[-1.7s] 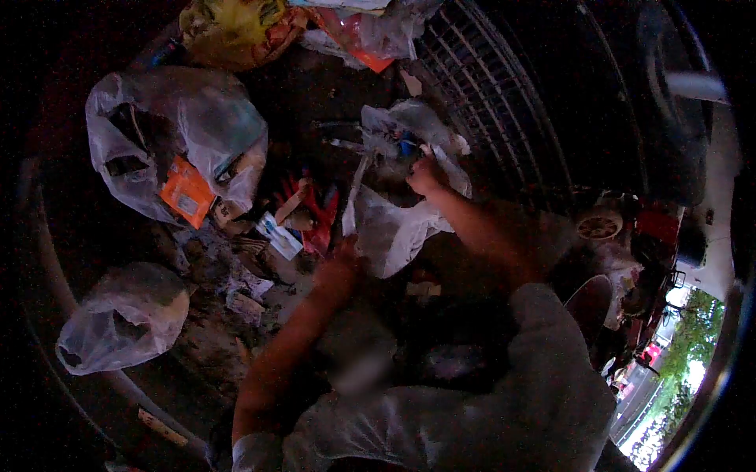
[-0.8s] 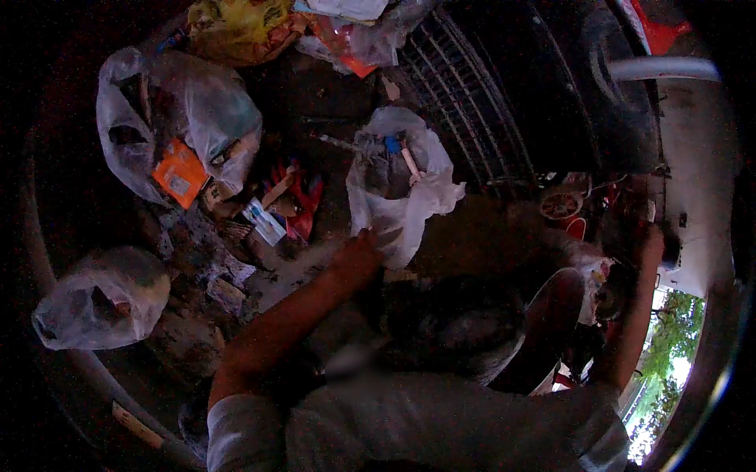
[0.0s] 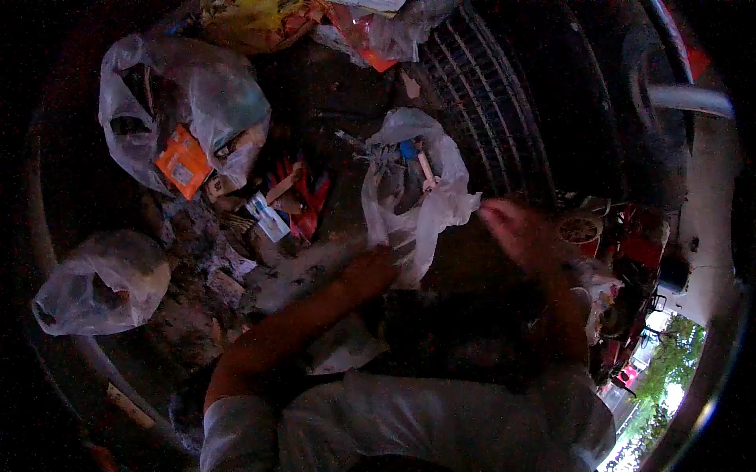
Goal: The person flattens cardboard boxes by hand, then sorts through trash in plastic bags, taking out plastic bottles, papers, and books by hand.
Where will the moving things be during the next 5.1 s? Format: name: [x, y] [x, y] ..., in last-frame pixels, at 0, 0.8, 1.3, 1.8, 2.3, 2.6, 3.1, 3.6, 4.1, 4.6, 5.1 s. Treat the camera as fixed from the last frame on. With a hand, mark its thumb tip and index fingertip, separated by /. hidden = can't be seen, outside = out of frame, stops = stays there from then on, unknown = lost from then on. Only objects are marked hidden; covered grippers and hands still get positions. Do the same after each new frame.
small white plastic bag: [416, 201] [399, 197] [395, 200] [385, 182] [390, 183] [382, 186] [397, 185] [409, 206] [396, 216] stops
large white plastic bag: [185, 111] [185, 111] [185, 111] [185, 111] [185, 111] [185, 111] [185, 111] [185, 111] [185, 111] [185, 111] [170, 111]
blue and green plastic toy pieces: [408, 151] [416, 140] [421, 180] [425, 174] [419, 184] [414, 192] [608, 272] [627, 213] hidden hidden hidden
left hand: [389, 277]/[391, 271] [365, 259]/[357, 253] [353, 271]/[350, 265] [329, 238]/[331, 228] [341, 245]/[345, 234] [340, 245]/[343, 237] [356, 253]/[356, 241] [401, 272]/[398, 255] [234, 277]/[236, 265] [166, 259]/[165, 253] [168, 194]/[151, 177]
right hand: [488, 216]/[489, 210] [420, 120]/[412, 110] [407, 162]/[415, 149] [420, 166]/[434, 141] [399, 161]/[423, 143] [414, 178]/[424, 156] [645, 266]/[643, 244] [649, 203]/[642, 201] [633, 216]/[641, 212] [405, 207]/[414, 188] [218, 193]/[225, 172]

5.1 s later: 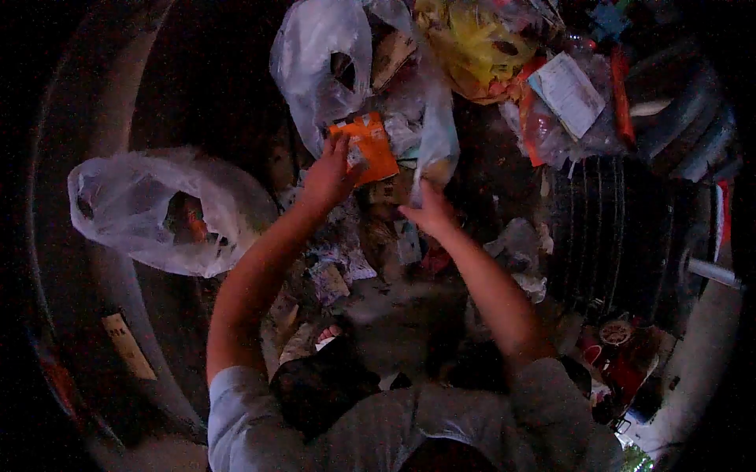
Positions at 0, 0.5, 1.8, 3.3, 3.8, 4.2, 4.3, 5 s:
large white plastic bag: [364, 92] [375, 102] [414, 206] [432, 352] stops
orange packet: [365, 150] [408, 189] [421, 342] stops
stack of white printed sheets: hidden hidden [370, 206] [547, 264] [516, 263] [490, 257] [476, 265] [484, 278]
left hand: [356, 171]/[344, 143] [359, 187]/[359, 180] [219, 205]/[235, 196] [485, 332]/[484, 297] [468, 309]/[476, 245] [375, 198]/[377, 187] [340, 182]/[342, 167] [485, 350]/[481, 335]
right hand: [407, 201]/[419, 186] [510, 198]/[508, 195] [582, 266]/[585, 234] [568, 271]/[559, 250] [552, 286]/[542, 264] [560, 302]/[550, 280] [554, 304]/[544, 284] [552, 296]/[542, 278]

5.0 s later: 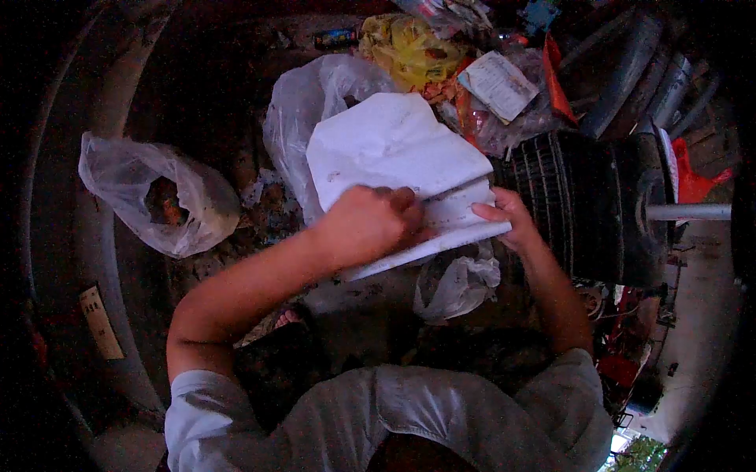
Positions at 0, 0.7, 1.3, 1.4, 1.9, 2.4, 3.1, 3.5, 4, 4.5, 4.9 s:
stack of white printed sheets: [402, 177] [450, 201] [487, 213] [481, 204] [431, 160] [413, 184] [376, 272] [400, 269] [387, 217] [413, 185] [390, 201]
left hand: [407, 239]/[400, 219] [406, 206]/[406, 193] [444, 213]/[446, 201] [445, 184]/[442, 175] [349, 159]/[380, 172] [378, 191]/[381, 171] [357, 254]/[365, 259] [380, 259]/[380, 237] [352, 231]/[344, 228] [378, 194]/[380, 188] [373, 214]/[367, 208]
right hand: [478, 208]/[468, 198] [530, 230]/[522, 222] [499, 249]/[499, 195] [486, 247]/[483, 204] [479, 184]/[476, 171] [462, 198]/[457, 184] [396, 265]/[392, 242] [394, 264]/[403, 249] [470, 185]/[466, 165] [472, 166]/[475, 157] [430, 196]/[440, 200]

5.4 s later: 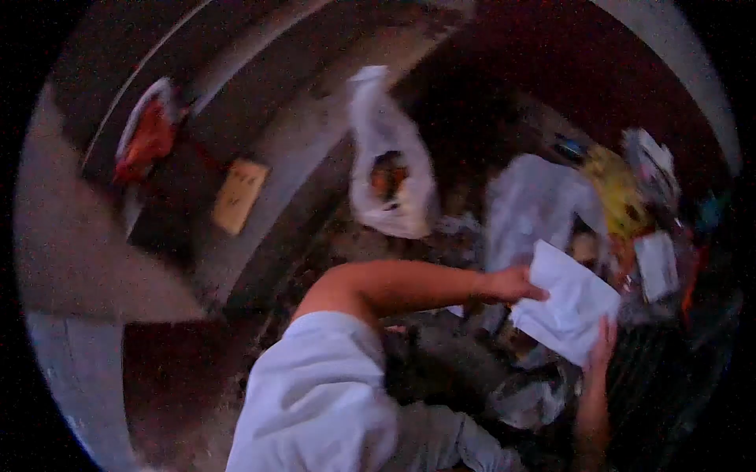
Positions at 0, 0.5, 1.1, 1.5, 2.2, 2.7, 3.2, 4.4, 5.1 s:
large white plastic bag: [543, 218] [543, 218] [543, 218] [543, 218] [556, 250] [600, 269] stops
orange packet: [534, 284] [534, 284] [534, 284] [534, 284] [534, 284] [534, 284] [534, 284] [535, 290] [516, 294]
stack of white printed sheets: [567, 302] [300, 120] [291, 153] stops
brown cardboard piece: [584, 248] [584, 248] [584, 248] [584, 248] [608, 267] [606, 310] [492, 293] [291, 191] [291, 191]
left hand: [546, 298]/[549, 288] [263, 152]/[264, 142] [306, 152]/[301, 136] [423, 141]/[425, 127] [510, 217]/[512, 203] [568, 315]/[577, 299] [473, 279]/[472, 259] [534, 290]/[543, 288] [516, 294]/[532, 287]
right hand: [599, 319]/[600, 307] [581, 315]/[588, 301] [571, 311]/[580, 293] [571, 300]/[570, 293] [603, 283]/[603, 280] [609, 322]/[617, 286] [524, 313]/[527, 305] [547, 326]/[551, 317] [558, 327]/[566, 313]

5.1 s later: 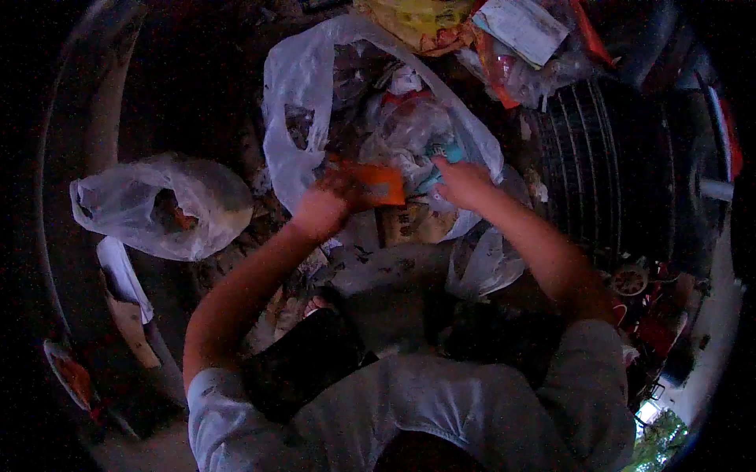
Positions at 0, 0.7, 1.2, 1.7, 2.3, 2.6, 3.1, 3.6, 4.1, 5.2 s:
orange packet: [371, 185] [203, 111] [315, 186] [303, 185] [299, 184] [289, 180] [304, 190] stops
crumpled clear plastic bag: [408, 136] [408, 136] [424, 161] [473, 179] [382, 220] [379, 217] [377, 216] [420, 232] [389, 230] [417, 236]
white paper receipt: [404, 80] [404, 80] [404, 80] [404, 80] [404, 80] [404, 80] [408, 140] [341, 204] [330, 205] [245, 246]
left hand: [348, 207]/[359, 182] [175, 136]/[166, 122] [291, 185]/[304, 160] [400, 205]/[393, 164] [325, 190]/[327, 185] [326, 193]/[312, 158] [349, 225]/[348, 207] [397, 202]/[401, 192] [369, 204]/[372, 198] [374, 195]/[377, 177]
right hand: [441, 187]/[439, 163] [429, 266]/[422, 258] [435, 189]/[435, 175] [504, 148]/[471, 157] [458, 221]/[460, 219] [432, 155]/[427, 137] [432, 132]/[432, 135] [416, 161]/[411, 173] [444, 120]/[448, 103] [390, 172]/[386, 159]

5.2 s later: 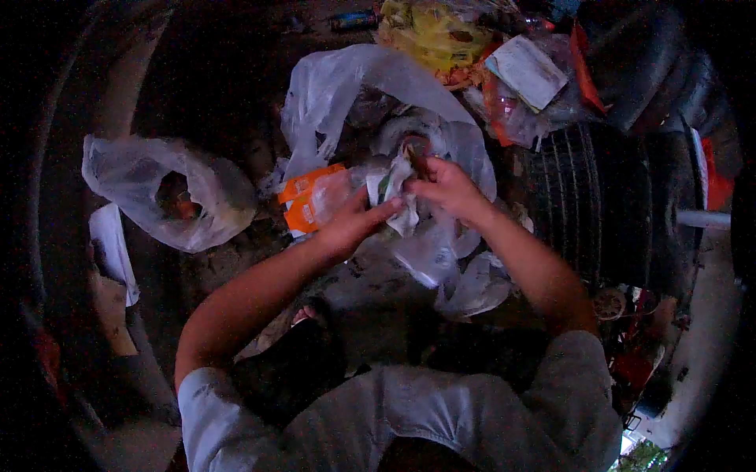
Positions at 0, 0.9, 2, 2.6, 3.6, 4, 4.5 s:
orange packet: [312, 198] [308, 194] [291, 191] hidden [315, 184] [313, 189] [304, 190]
crumpled clear plastic bag: [425, 245] [390, 225] [389, 260] [381, 233] [369, 230] [374, 238] [354, 248]
white paper receipt: [378, 189] [328, 194] [305, 188] [297, 181] hidden hidden hidden
printed snack wrapper: [403, 191] [356, 232] [332, 219] [323, 217] [323, 246] [335, 249] [329, 250]
thin translucent plastic bag: [402, 132] [399, 136] [393, 187] [450, 121] hidden hidden hidden
pale blue-white wrapper: hidden hidden hidden [396, 146] [436, 111] [443, 184] [437, 257]
clear and red plastic cup: [423, 156] [423, 156] [423, 156] [423, 156] [423, 156] [423, 156] [399, 192]
left hand: [394, 204]/[394, 190] [342, 219]/[345, 218] [320, 209]/[325, 200] [310, 208]/[324, 208] [311, 252]/[316, 236] [325, 253]/[327, 237] [322, 258]/[322, 237]
right hand: [409, 186]/[405, 175] [425, 134]/[431, 121] [431, 248]/[424, 218] [483, 131]/[485, 116] [458, 109]/[461, 102] [456, 171]/[447, 136] [421, 241]/[409, 238]

